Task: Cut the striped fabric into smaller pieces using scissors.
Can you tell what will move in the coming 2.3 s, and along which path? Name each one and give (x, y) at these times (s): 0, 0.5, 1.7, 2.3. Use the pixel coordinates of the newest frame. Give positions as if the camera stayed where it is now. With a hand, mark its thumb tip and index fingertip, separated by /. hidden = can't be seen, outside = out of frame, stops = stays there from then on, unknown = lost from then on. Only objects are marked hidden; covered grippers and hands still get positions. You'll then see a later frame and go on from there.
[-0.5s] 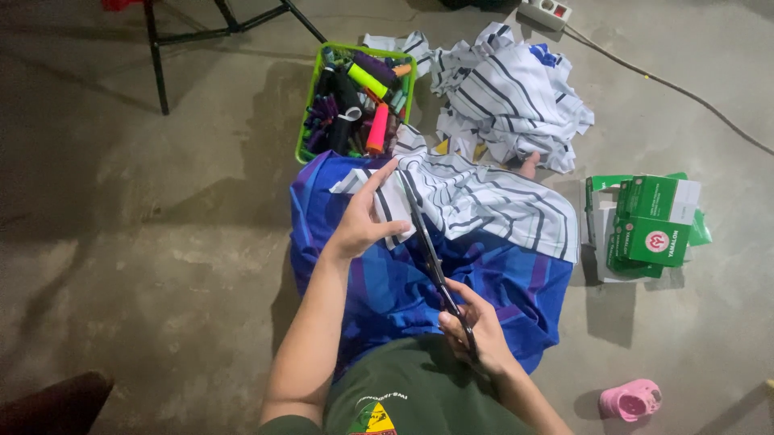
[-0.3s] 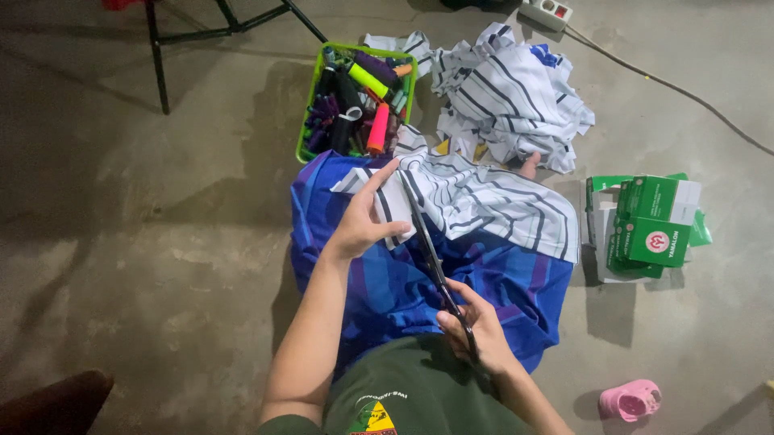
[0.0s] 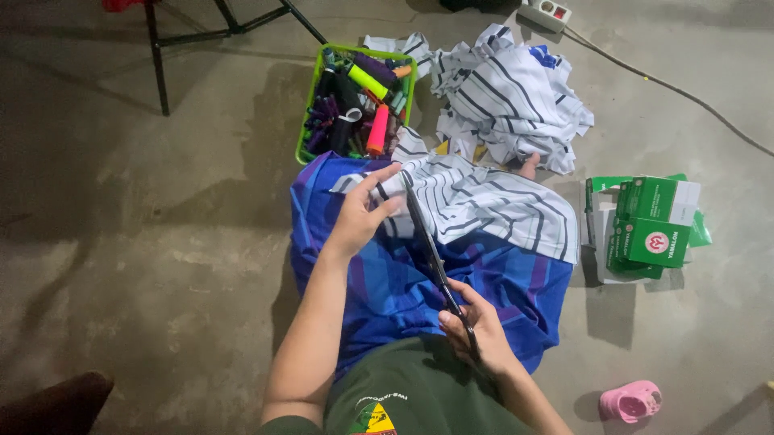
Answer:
left hand: (401, 200)/(402, 168) (412, 222)/(405, 162) (405, 229)/(401, 169) (391, 195)/(406, 181)

